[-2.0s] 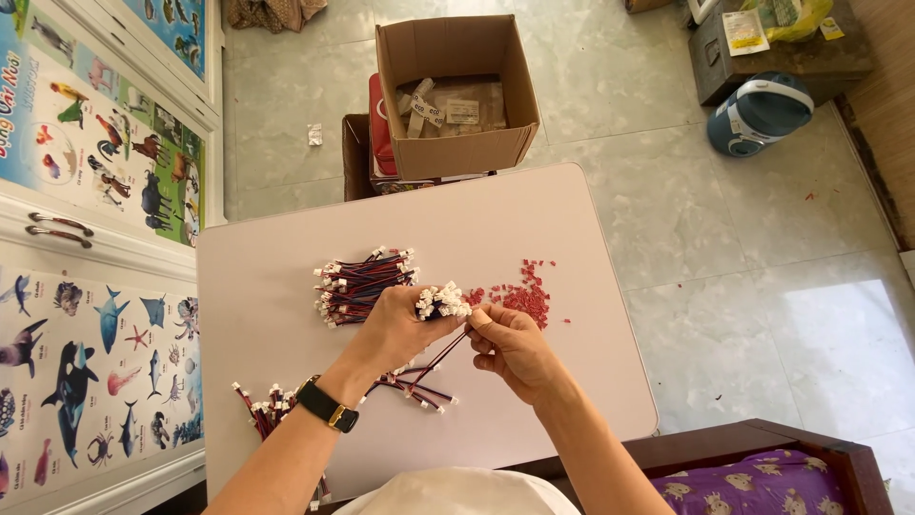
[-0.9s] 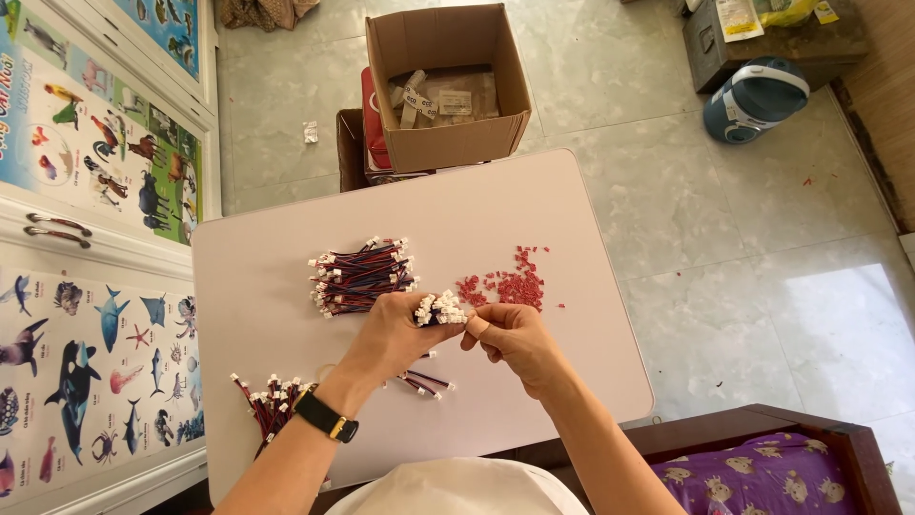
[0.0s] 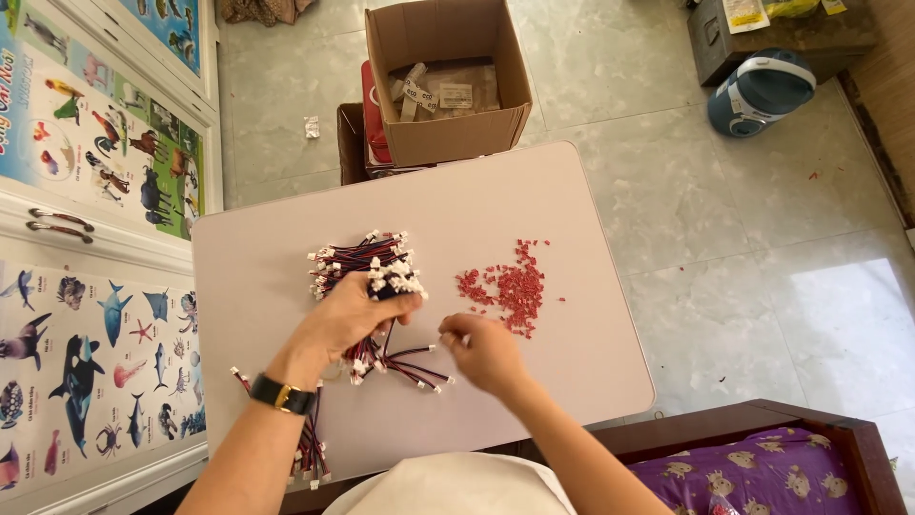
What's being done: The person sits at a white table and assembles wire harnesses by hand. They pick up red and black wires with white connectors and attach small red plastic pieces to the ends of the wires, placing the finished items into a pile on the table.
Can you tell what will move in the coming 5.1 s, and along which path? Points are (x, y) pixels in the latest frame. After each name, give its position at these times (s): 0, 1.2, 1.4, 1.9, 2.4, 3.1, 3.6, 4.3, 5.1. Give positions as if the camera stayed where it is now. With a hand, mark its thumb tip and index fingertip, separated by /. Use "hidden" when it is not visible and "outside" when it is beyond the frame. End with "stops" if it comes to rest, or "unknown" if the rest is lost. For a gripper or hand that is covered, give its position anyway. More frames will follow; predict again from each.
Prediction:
bundle of red and black wires with white connectors: (383, 303) (425, 301) (424, 305) (421, 305) (420, 312) (417, 308) (422, 306) (436, 278) (440, 285)
single red and black wire with white connectors: (407, 352) (453, 315) (454, 317) (454, 317) (451, 319) (453, 313) (449, 310) hidden hidden
single red and black wire with white connectors: (419, 369) (419, 369) (419, 369) (419, 369) (419, 369) (419, 369) (419, 369) (442, 350) (460, 311)
left hand: (425, 298)/(414, 303) (454, 297)/(448, 307) (454, 311)/(449, 307) (452, 315)/(435, 318) (438, 326)/(434, 319) (447, 317)/(444, 316) (461, 316)/(441, 315) (459, 285)/(443, 276) (451, 295)/(445, 287)
right hand: (447, 340)/(443, 334) (463, 303)/(456, 307) (462, 306)/(455, 307) (461, 307)/(452, 306) (458, 312)/(454, 318) (460, 306)/(456, 313) (456, 308)/(453, 316) (478, 374)/(477, 369) (479, 307)/(476, 313)

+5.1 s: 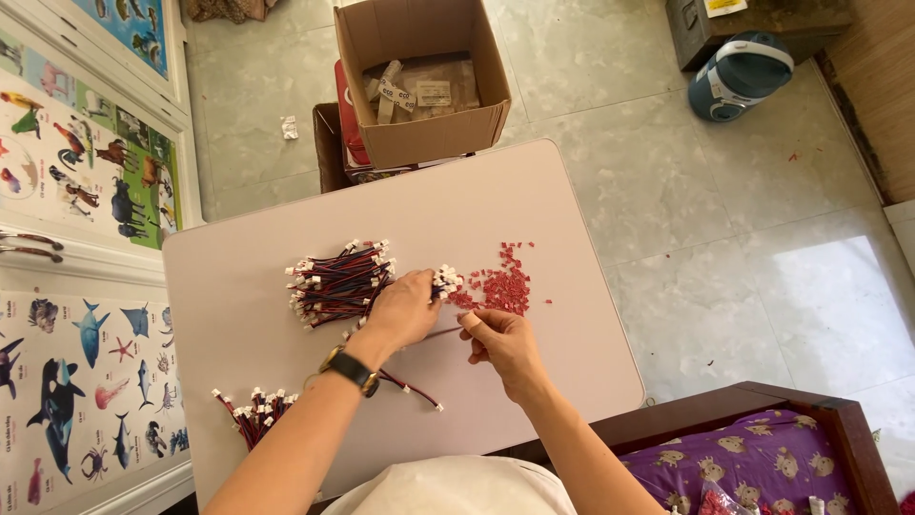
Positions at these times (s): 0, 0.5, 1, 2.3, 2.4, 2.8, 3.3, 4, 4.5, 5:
bundle of red and black wires with white connectors: (425, 293) (421, 311) (427, 320) (423, 324) (424, 325) (421, 317) (416, 295) (420, 318) stops
single red and black wire with white connectors: (437, 333) (459, 317) (460, 316) (459, 323) (458, 324) (453, 319) hidden hidden hidden hidden
single red and black wire with white connectors: (413, 389) (413, 389) (413, 389) (413, 389) (413, 389) (413, 389) (415, 396) (441, 328) (469, 333) (452, 325)
left hand: (436, 303)/(431, 295) (456, 314)/(441, 321) (449, 319)/(444, 319) (453, 331)/(440, 334) (456, 332)/(442, 336) (461, 323)/(444, 321) (439, 300)/(425, 297) (449, 317)/(445, 322) (464, 318)/(437, 331) (443, 333)/(434, 322)
right hand: (464, 315)/(462, 321) (461, 307)/(459, 313) (462, 304)/(459, 308) (464, 312)/(460, 324) (466, 313)/(460, 324) (453, 312)/(451, 320) (457, 397)/(452, 389) (453, 316)/(452, 315) (462, 317)/(458, 320) (458, 333)/(457, 308)

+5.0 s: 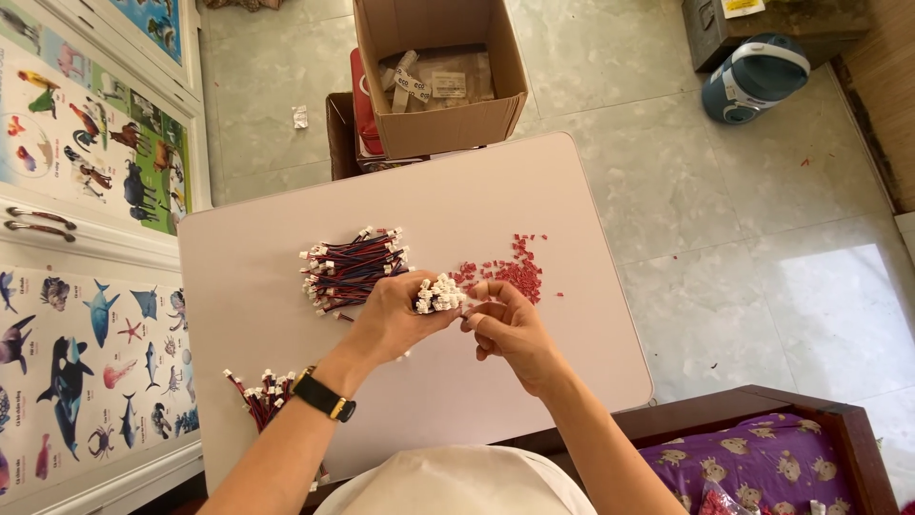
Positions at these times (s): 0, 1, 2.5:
bundle of red and black wires with white connectors: (430, 303) (410, 308) (429, 319)
single red and black wire with white connectors: (466, 309) (441, 312) (462, 318)
left hand: (456, 318)/(447, 307) (449, 326)/(431, 311) (464, 321)/(442, 332)
right hand: (470, 320)/(469, 295) (440, 312)/(438, 316) (467, 316)/(459, 316)

